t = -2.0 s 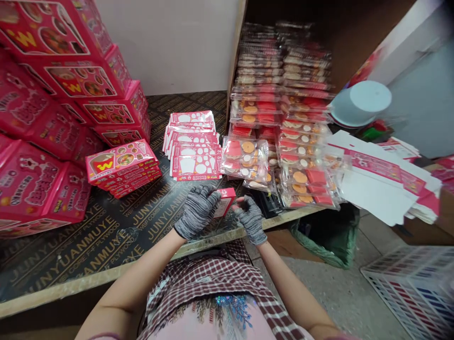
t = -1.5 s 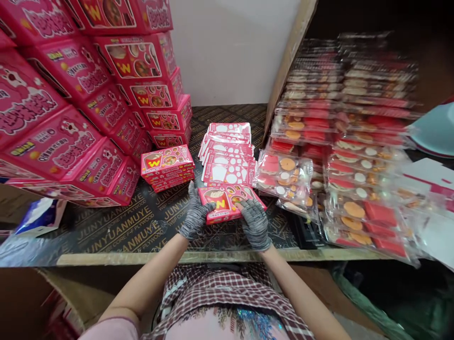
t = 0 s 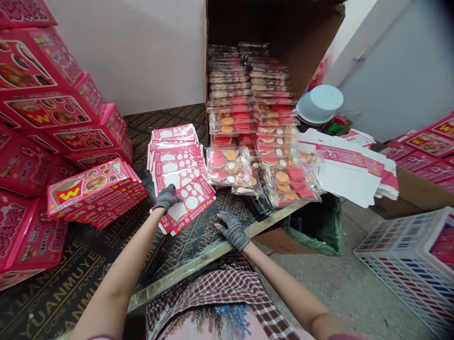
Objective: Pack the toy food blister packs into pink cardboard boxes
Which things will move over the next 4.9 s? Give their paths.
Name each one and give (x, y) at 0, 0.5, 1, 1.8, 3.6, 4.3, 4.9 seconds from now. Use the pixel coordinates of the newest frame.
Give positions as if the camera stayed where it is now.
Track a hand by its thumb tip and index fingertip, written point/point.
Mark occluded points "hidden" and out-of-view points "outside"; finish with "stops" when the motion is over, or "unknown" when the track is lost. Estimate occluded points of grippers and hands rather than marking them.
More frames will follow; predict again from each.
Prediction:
pink cardboard toy box: (186, 201) (185, 226) (185, 233) (162, 227) (209, 216) (198, 227) (193, 230)
toy food blister pack: (228, 161) (228, 161) (228, 161) (221, 191) hidden (198, 214) hidden
left hand: (181, 198)/(175, 192) (176, 217)/(174, 215) (203, 247)/(197, 212) (186, 232)/(168, 203) (200, 235)/(196, 222) (181, 214)/(178, 205) (182, 216)/(182, 213)
right hand: (215, 223)/(216, 214) (207, 214)/(206, 193) (209, 206)/(207, 187) (220, 191)/(217, 173) unknown

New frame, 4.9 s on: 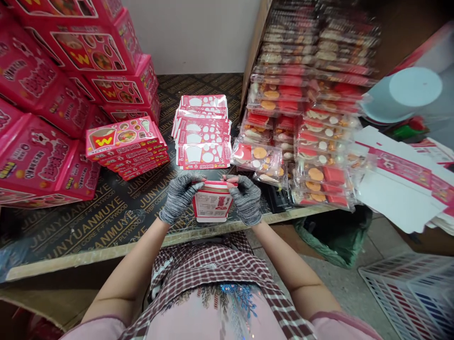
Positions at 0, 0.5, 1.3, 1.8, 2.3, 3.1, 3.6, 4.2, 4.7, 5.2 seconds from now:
pink cardboard toy box: (212, 200) (218, 202) (225, 196) (228, 197) (231, 197) (217, 183) (220, 200) (221, 200) (220, 206) (231, 207)
left hand: (203, 184)/(203, 182) (211, 193)/(221, 186) (220, 193)/(235, 184) (222, 196)/(232, 186) (225, 204)/(233, 196) (193, 183)/(176, 167) unknown
right hand: (228, 183)/(227, 183) (243, 200)/(244, 185) (294, 204)/(292, 207) unknown

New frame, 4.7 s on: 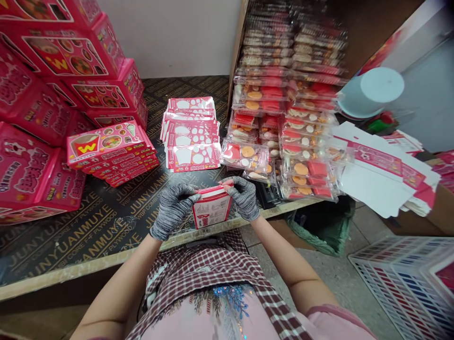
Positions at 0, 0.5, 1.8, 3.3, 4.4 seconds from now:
pink cardboard toy box: (211, 206) (224, 206) (226, 194) (191, 177) (93, 136)
pink cardboard toy box: (194, 156) (194, 156) (194, 156) (194, 156) (193, 166)
left hand: (199, 194)/(198, 194) (212, 203)/(222, 194) (215, 197)/(223, 188) (166, 181)/(150, 165) (204, 156)/(194, 150)
right hand: (224, 185)/(223, 187) (246, 198)/(244, 187) (275, 198)/(266, 197) (210, 196)/(208, 184) (222, 203)/(221, 198)

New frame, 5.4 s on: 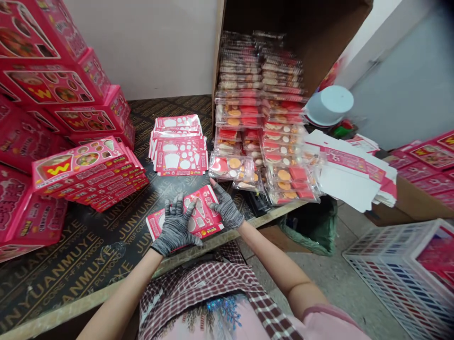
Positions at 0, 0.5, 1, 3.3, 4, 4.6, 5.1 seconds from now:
pink cardboard toy box: (184, 218) (169, 217) (159, 212) (203, 213) (198, 219) (214, 210) (214, 209)
toy food blister pack: (232, 167) (231, 169) (211, 210) (202, 203) hidden hidden hidden
left hand: (201, 240)/(193, 202) (186, 227)/(177, 197) (175, 226)/(165, 196) (190, 203)/(191, 194) (191, 221)/(188, 215) (206, 211)/(212, 203) (204, 208)/(213, 201)
right hand: (207, 202)/(209, 179) (223, 169)/(226, 164) (213, 208)/(204, 190) (218, 194)/(216, 185) (210, 211)/(209, 207) (267, 205)/(269, 206) (270, 207)/(271, 210)

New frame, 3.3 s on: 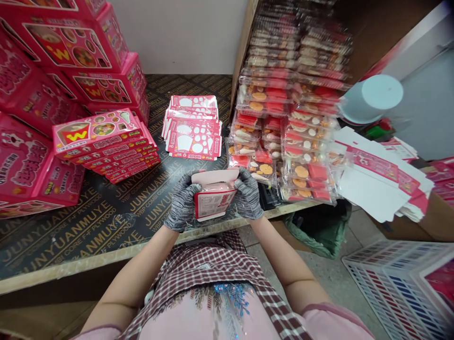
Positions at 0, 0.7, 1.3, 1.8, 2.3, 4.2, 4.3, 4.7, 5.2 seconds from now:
pink cardboard toy box: (214, 197) (208, 203) (223, 196) (222, 196) (226, 194) (211, 199) (211, 200) (210, 204) (213, 206)
left hand: (201, 186)/(203, 177) (200, 203)/(198, 197) (216, 195)/(223, 189) (215, 192)/(224, 187) (218, 194)/(225, 184) unknown
right hand: (231, 180)/(229, 171) (221, 196)/(219, 192) (277, 199)/(279, 200) (281, 202)/(280, 204) (273, 202)/(263, 200) (228, 178)/(214, 171) (227, 178)/(219, 171) (227, 184)/(225, 187) (226, 192)/(223, 191)

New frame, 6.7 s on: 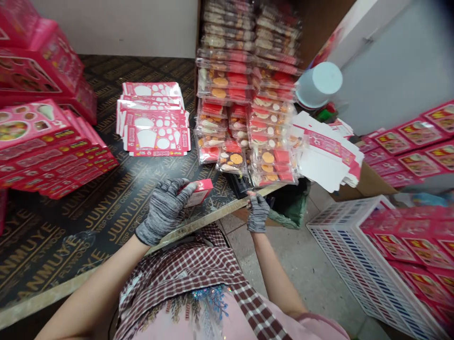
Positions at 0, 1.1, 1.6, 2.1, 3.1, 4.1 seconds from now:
pink cardboard toy box: (197, 193) (196, 192) (153, 177) outside stops
pink cardboard toy box: (157, 135) (157, 135) (157, 135) (157, 135) hidden (168, 208)
left hand: (185, 195)/(195, 184) (191, 193)/(193, 187) (102, 185)/(65, 165) outside unknown
right hand: (249, 191)/(243, 193) (199, 196)/(204, 191) (184, 199)/(181, 186) (197, 206)/(196, 200) (198, 203)/(198, 200) (191, 187)/(194, 164)

